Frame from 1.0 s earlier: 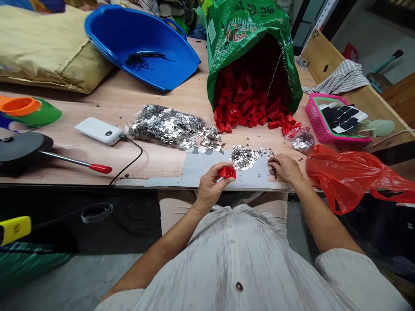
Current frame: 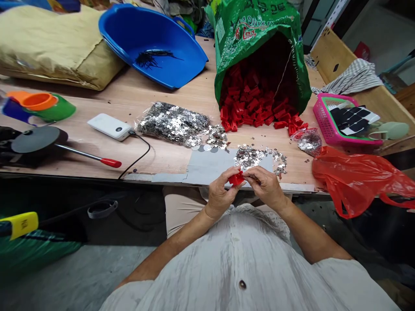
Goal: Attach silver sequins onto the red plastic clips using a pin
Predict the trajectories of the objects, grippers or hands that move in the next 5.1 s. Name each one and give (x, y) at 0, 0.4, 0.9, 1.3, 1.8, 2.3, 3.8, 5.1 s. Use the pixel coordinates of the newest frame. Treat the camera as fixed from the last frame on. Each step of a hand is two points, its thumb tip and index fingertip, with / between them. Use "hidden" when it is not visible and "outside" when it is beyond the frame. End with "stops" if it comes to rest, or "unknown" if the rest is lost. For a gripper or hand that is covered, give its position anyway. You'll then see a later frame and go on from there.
red plastic clip: (236, 179) (237, 180) (237, 183) (238, 185) (239, 186) (241, 187) (237, 195) (233, 176)
yellow-handled pin tool: (254, 180) (255, 181) (257, 179) (258, 177) (258, 180) (258, 179) (252, 187) (259, 172)
left hand: (243, 184)/(240, 172) (243, 186)/(239, 173) (244, 189)/(238, 176) (245, 190)/(240, 179) (244, 189)/(242, 178) (244, 189)/(247, 181) (243, 202)/(239, 189) (239, 184)/(237, 167)
right hand: (246, 177)/(242, 177) (249, 179)/(242, 178) (249, 179)/(243, 179) (246, 180)/(250, 181) (247, 182)/(249, 185) (249, 182)/(250, 185) (244, 195)/(247, 190) (247, 173)/(245, 172)

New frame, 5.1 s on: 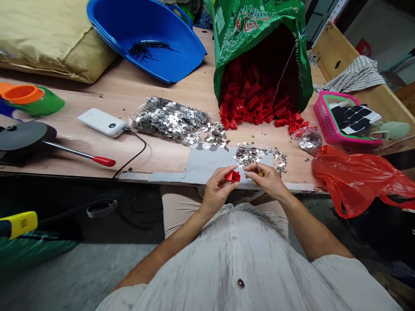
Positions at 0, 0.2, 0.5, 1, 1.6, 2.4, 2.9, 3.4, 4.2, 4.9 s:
yellow-handled pin tool: (259, 172) (255, 176) (255, 178) (250, 176) (245, 180) (243, 181) (239, 182) (243, 177) hidden hidden
left hand: (239, 184)/(237, 167) (242, 185)/(241, 169) (242, 186)/(240, 168) (238, 185)/(236, 172) (233, 184)/(236, 174) (233, 183)/(236, 175) (233, 183)/(236, 175) (236, 180)/(232, 172) (225, 173)/(229, 176) (220, 171)/(223, 173)
right hand: (247, 173)/(245, 171) (242, 178)/(243, 174) (242, 179)/(244, 177) (246, 178)/(241, 174) (242, 182)/(237, 181) (243, 182)/(238, 182) (241, 183)/(237, 184) (245, 182)/(240, 178) (241, 185)/(233, 173) (235, 182)/(229, 171)

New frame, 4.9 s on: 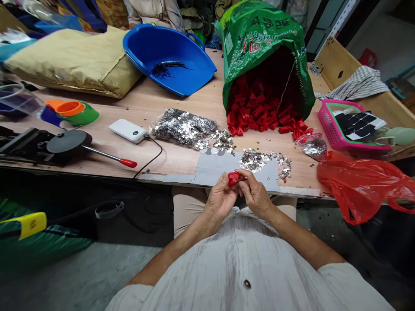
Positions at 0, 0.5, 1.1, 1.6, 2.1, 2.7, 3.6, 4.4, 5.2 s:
red plastic clip: (233, 178) (232, 181) (237, 205) hidden hidden hidden hidden hidden hidden
red plastic clip: hidden hidden hidden (241, 130) (237, 183) (236, 187) (237, 183) (238, 186) (238, 187)
yellow-handled pin tool: hidden hidden hidden hidden hidden hidden (264, 175) (256, 183) (255, 180)
left hand: (227, 173)/(230, 175) (227, 174)/(232, 175) (237, 197)/(231, 200) (233, 196)/(230, 194) (237, 180)/(238, 172) (241, 192)/(239, 177) (242, 191)/(236, 178) (236, 181)/(242, 178) (236, 180)/(243, 176)
right hand: (241, 183)/(235, 172) (241, 182)/(235, 175) (249, 154)/(246, 151) (242, 131)/(246, 132) (245, 182)/(248, 190) (287, 158)/(285, 157) (255, 177)/(255, 177) (247, 181)/(242, 181) (247, 181)/(242, 181)

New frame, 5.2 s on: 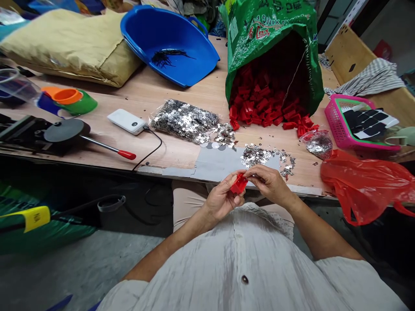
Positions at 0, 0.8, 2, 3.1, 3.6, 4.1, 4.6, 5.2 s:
red plastic clip: (239, 183) (238, 183) (240, 186) (245, 188) (237, 180) (237, 179) (240, 174) (240, 175)
yellow-handled pin tool: (257, 177) (257, 175) (257, 174) (260, 182) (278, 148) (277, 147) (263, 171) (254, 181)
left hand: (237, 177)/(244, 172) (237, 177)/(244, 172) (240, 179)/(248, 175) (247, 194)/(249, 184) (236, 184)/(237, 171) (235, 181)/(236, 165) (240, 174)/(240, 160) (243, 173)/(243, 162)
right hand: (248, 178)/(243, 178) (248, 179)/(249, 181) (246, 181)/(252, 179) (249, 188)/(253, 183) (274, 154)/(272, 154) (275, 151)/(275, 152) (256, 173)/(254, 173) (255, 183)/(247, 183)

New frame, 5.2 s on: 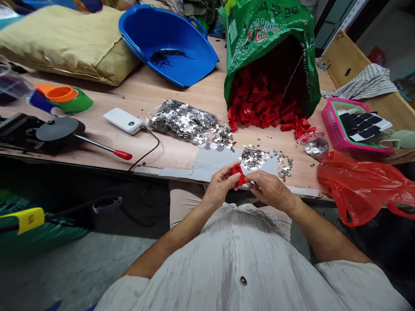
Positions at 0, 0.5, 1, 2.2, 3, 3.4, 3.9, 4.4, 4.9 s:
red plastic clip: (238, 176) (239, 176) (237, 178) (232, 174) (232, 180) (235, 181) (230, 199) hidden hidden
red plastic clip: hidden hidden hidden hidden hidden hidden hidden (273, 120) (243, 180)
yellow-handled pin tool: (252, 182) (254, 180) (256, 177) (241, 180) hidden hidden hidden hidden hidden
left hand: (241, 174)/(241, 163) (244, 179)/(245, 166) (241, 185)/(241, 169) (236, 180)/(239, 173) (228, 171)/(230, 176) (231, 173)/(232, 177) (232, 194)/(228, 196) (234, 197)/(234, 194) (246, 185)/(248, 176)
right hand: (253, 184)/(245, 184) (252, 189)/(241, 191) (253, 182)/(249, 175) (243, 181)/(238, 181) (240, 185)/(232, 175) (243, 181)/(234, 177) (264, 133)/(265, 128) (269, 120)/(270, 123) (253, 176)/(252, 178)

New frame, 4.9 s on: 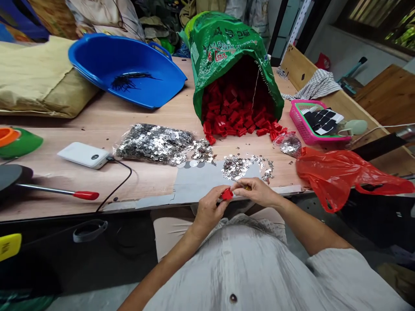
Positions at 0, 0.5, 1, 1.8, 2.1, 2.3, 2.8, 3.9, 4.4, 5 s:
red plastic clip: (227, 194) (220, 195) (221, 196) (222, 198) (223, 200) (223, 200) (222, 200) (222, 199) (225, 202) (226, 209)
yellow-handled pin tool: hidden hidden (251, 178) (240, 194) (239, 196) (240, 195) (240, 192) (244, 187) (239, 190) (241, 195)
left hand: (231, 199)/(231, 189) (224, 199)/(219, 190) (227, 201)/(222, 189) (228, 201)/(226, 191) (228, 202)/(228, 193) (229, 202)/(226, 193) (229, 203)/(226, 193) (228, 202)/(224, 192) (231, 203)/(229, 194) (231, 214)/(229, 201)
right hand: (236, 188)/(236, 190) (266, 159)/(265, 160) (241, 181)/(244, 181) (234, 193)/(227, 193) (234, 195)/(227, 195) (234, 195)/(227, 194) (233, 194)/(231, 193) (231, 192)/(235, 191) (230, 196)/(234, 195) (232, 207)/(235, 198)

